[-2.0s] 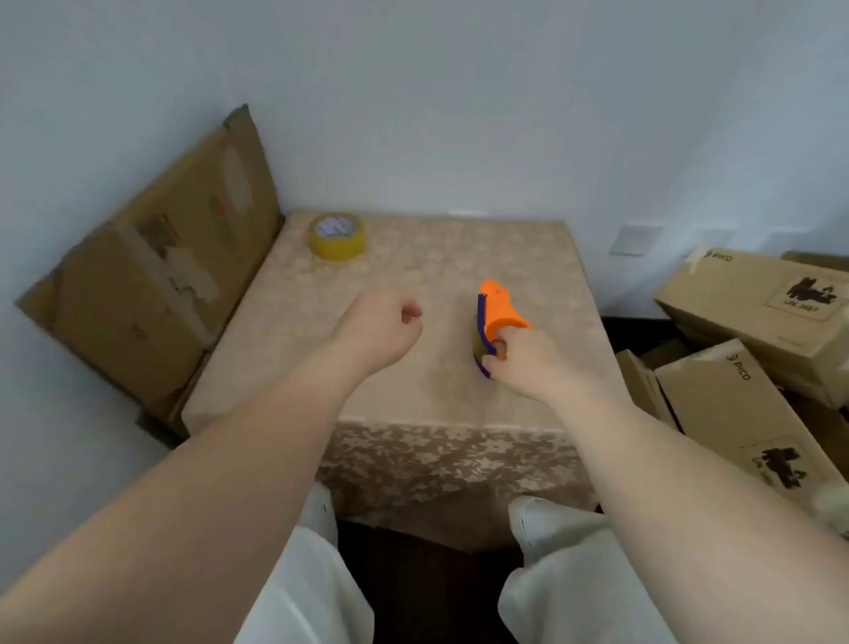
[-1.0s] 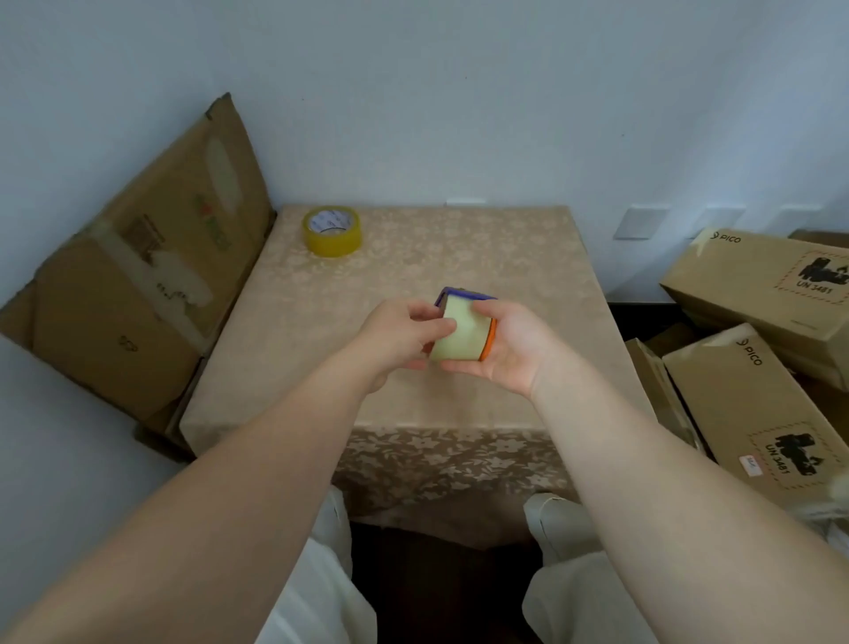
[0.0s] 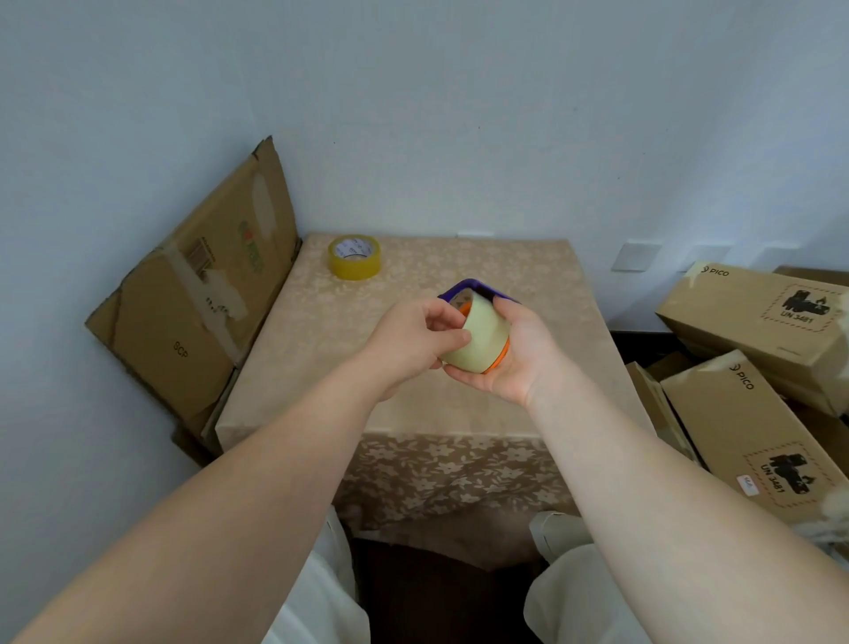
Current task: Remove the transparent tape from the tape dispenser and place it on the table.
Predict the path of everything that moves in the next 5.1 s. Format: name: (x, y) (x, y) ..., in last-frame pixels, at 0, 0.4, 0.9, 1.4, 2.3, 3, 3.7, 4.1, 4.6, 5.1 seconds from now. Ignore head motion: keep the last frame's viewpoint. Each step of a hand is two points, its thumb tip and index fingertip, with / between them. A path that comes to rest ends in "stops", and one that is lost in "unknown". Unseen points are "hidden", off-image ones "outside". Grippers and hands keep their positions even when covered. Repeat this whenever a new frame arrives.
orange and blue tape dispenser: (478, 308) (476, 291) (465, 286) (487, 288) (491, 325) (505, 364) (506, 377) stops
pale transparent tape roll: (476, 333) (483, 315) (473, 310) (464, 308) (429, 306) (458, 329) (474, 333) (485, 337) (479, 335) (479, 332)
left hand: (471, 333)/(471, 328) (464, 306)/(437, 303) (448, 325)/(449, 304) (431, 278)/(432, 281) (431, 301)/(430, 300) (458, 330)/(462, 318) (478, 343)/(477, 334) (484, 355)/(487, 343) (466, 300)/(476, 315) (467, 294)/(470, 305)
right hand: (490, 300)/(460, 311) (505, 281)/(475, 286) (501, 283)/(467, 278) (489, 276)/(469, 271) (483, 307)/(496, 301) (509, 308)/(519, 316) (478, 300)/(491, 288) (487, 300)/(476, 305) (471, 293)/(470, 276) (492, 291)/(478, 276)

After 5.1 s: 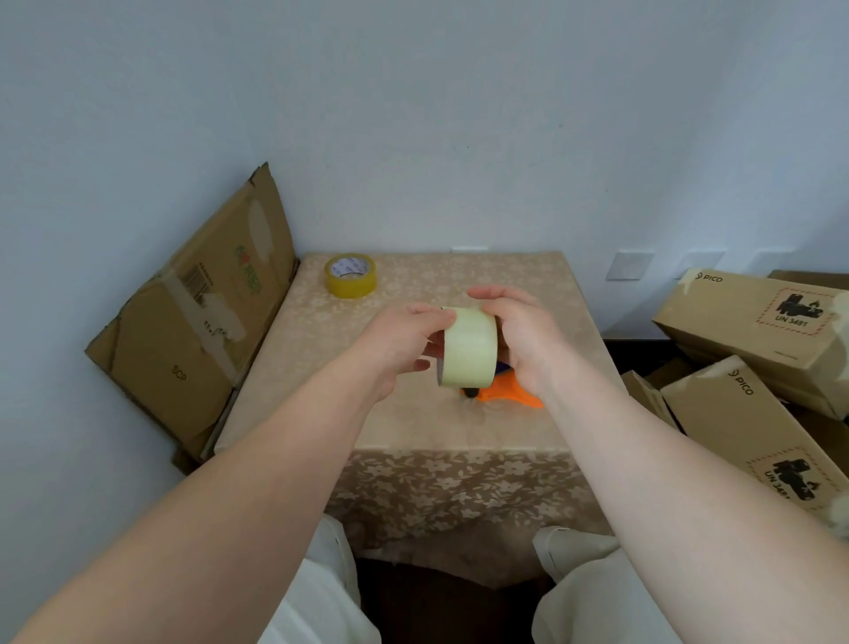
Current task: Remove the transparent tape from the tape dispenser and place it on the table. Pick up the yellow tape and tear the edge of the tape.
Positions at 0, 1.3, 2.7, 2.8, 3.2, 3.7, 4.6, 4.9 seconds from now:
pale transparent tape roll: (468, 348) (537, 260) (549, 259) stops
yellow tape roll: (350, 275) (350, 275) (349, 278) (349, 281) (382, 263) (430, 290) (459, 345) (458, 359)
left hand: (455, 311)/(457, 322) (471, 269)/(476, 269) (354, 294)/(358, 286) (357, 297)/(359, 291) (380, 248)/(387, 252) (413, 252)/(420, 259) (437, 304)/(440, 304) (453, 314)/(450, 318)
right hand: (479, 307)/(465, 293) (540, 264)/(534, 269) (420, 282)/(415, 268) (416, 286)/(411, 272) (400, 268)/(410, 253) (436, 271)/(435, 275) (478, 305)/(470, 321) (475, 315)/(459, 323)

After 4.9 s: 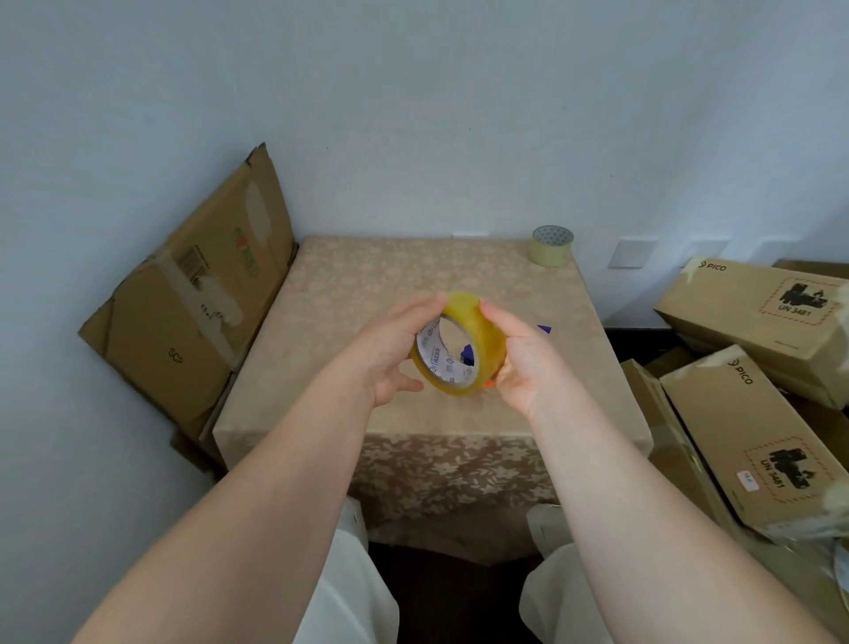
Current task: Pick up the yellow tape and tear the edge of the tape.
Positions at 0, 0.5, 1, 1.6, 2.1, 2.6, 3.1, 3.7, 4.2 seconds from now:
yellow tape roll: (456, 344) (442, 342) (436, 340) (436, 343) (434, 330) (428, 339) (448, 344) stops
left hand: (452, 298)/(449, 302) (433, 325)/(424, 310) (432, 337)/(416, 291) (429, 348)/(438, 304) (400, 304)/(411, 279) (396, 305)/(411, 302) (440, 318)/(427, 298) (417, 283)/(449, 320) (425, 308)/(435, 294)
right hand: (475, 299)/(458, 307) (444, 313)/(440, 311) (437, 320)/(451, 302) (451, 299)/(453, 286) (461, 302)/(455, 275) (434, 329)/(424, 329) (446, 315)/(442, 323) (461, 308)/(432, 302) (452, 304)/(433, 298)

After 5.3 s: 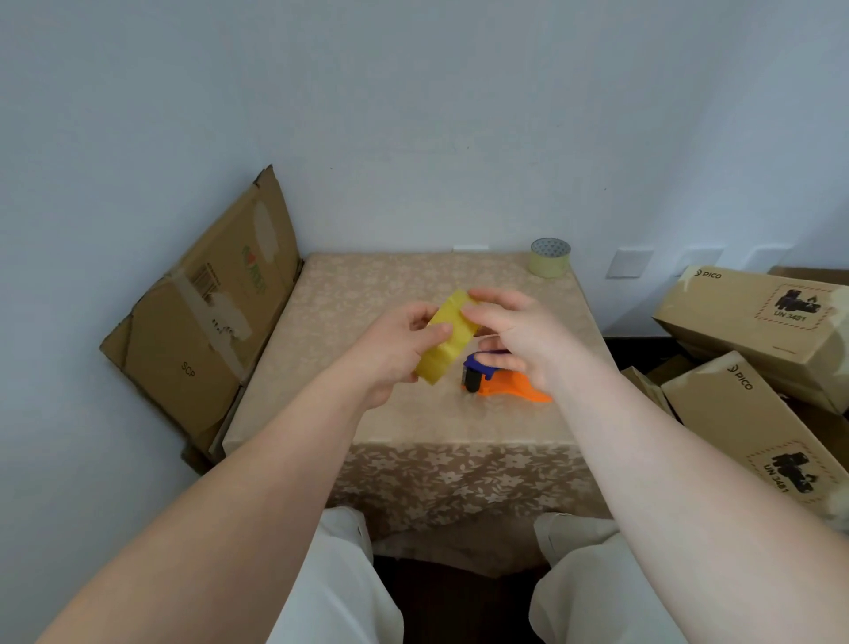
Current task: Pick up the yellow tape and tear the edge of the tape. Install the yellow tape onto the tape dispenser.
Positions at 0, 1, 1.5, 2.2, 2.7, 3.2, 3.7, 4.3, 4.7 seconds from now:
orange and blue tape dispenser: (503, 378) (503, 378) (503, 378) (503, 378) (503, 378) (503, 378) (503, 378) (508, 358) (478, 371)
yellow tape roll: (446, 336) (459, 347) (444, 357) (460, 352) (455, 357) (468, 347) (466, 344) (450, 348) (442, 344)
left hand: (451, 325)/(456, 329) (457, 332)/(455, 338) (433, 322)/(441, 332) (443, 343)/(444, 316) (429, 314)/(436, 319) (430, 319)/(438, 334) (437, 330)/(451, 318) (419, 361)/(427, 349) (417, 358)/(420, 350)
right hand: (460, 310)/(463, 294) (471, 327)/(484, 337) (491, 340)/(466, 314) (449, 346)/(455, 310) (443, 348)/(452, 314) (441, 354)/(445, 331) (464, 309)/(471, 311) (535, 372)/(523, 363) (498, 359)/(489, 357)

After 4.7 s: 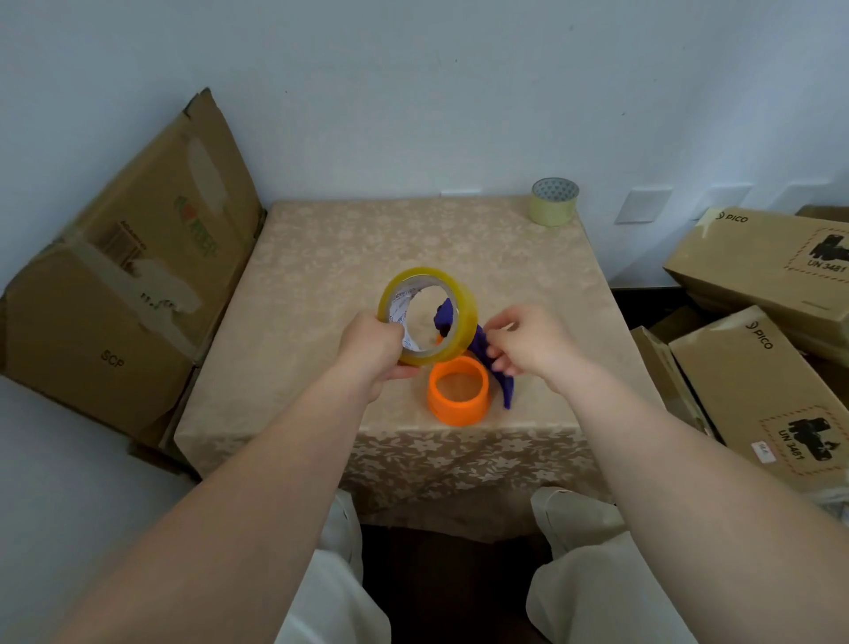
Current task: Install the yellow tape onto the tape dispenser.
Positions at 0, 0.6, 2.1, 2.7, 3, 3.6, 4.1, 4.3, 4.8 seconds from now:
orange and blue tape dispenser: (470, 368) (465, 372) (448, 285) (452, 251) (446, 247) (467, 272) (452, 306) (448, 321) (428, 335)
yellow tape roll: (427, 316) (437, 333) (396, 290) (395, 275) (400, 273) (422, 286) (429, 314) (415, 321) (428, 271)
left hand: (397, 334)/(401, 323) (417, 354)/(423, 344) (376, 319)/(392, 319) (377, 306)/(396, 299) (381, 298)/(390, 290) (391, 299)/(412, 296) (390, 301)/(402, 270) (386, 279)/(419, 249) (404, 285)/(409, 262)
right hand: (494, 332)/(483, 329) (495, 377)/(487, 374) (457, 306)/(459, 293) (449, 286)/(468, 261) (440, 285)/(458, 261) (461, 278)/(424, 255) (421, 362)/(403, 297) (428, 382)/(406, 321) (433, 379)/(437, 307)

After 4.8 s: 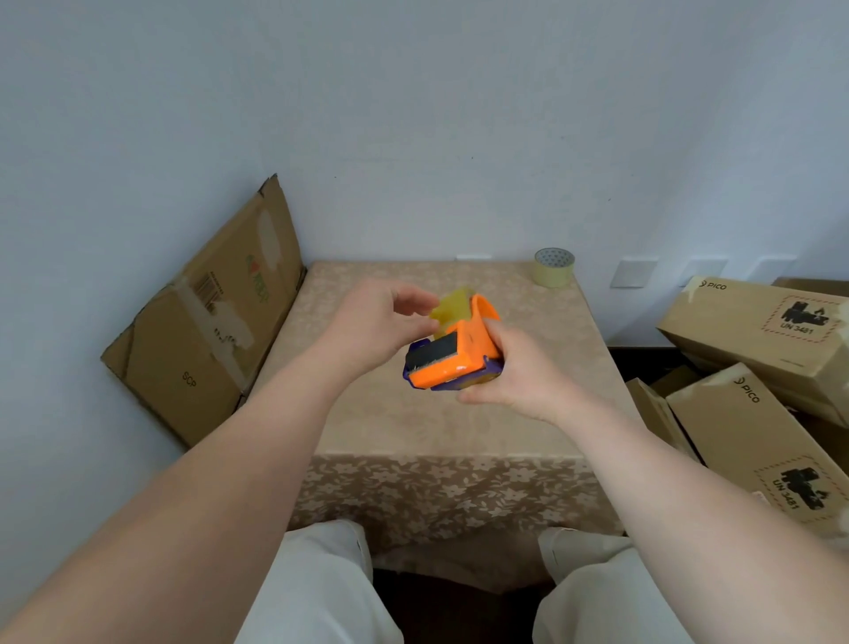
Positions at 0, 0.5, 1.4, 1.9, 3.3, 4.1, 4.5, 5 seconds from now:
orange and blue tape dispenser: (458, 351) (458, 348) (462, 341) (487, 326) (471, 334) (455, 350) (477, 324) (466, 313)
yellow tape roll: (452, 313) (456, 308) (456, 302) (487, 295) (479, 301) (472, 371) (473, 363) (450, 347)
left hand: (435, 322)/(439, 306) (446, 320)/(444, 317) (432, 306)/(437, 315) (422, 285)/(423, 290) (420, 288)/(421, 298) (373, 277)/(376, 284) (391, 295)/(383, 276) (438, 336)/(440, 339)
right hand: (454, 398)/(458, 343) (455, 390)/(465, 339) (455, 383)/(467, 342) (478, 372)/(490, 325) (455, 384)/(467, 334) (445, 373)/(447, 360) (469, 318)/(464, 328) (488, 301)/(462, 330)

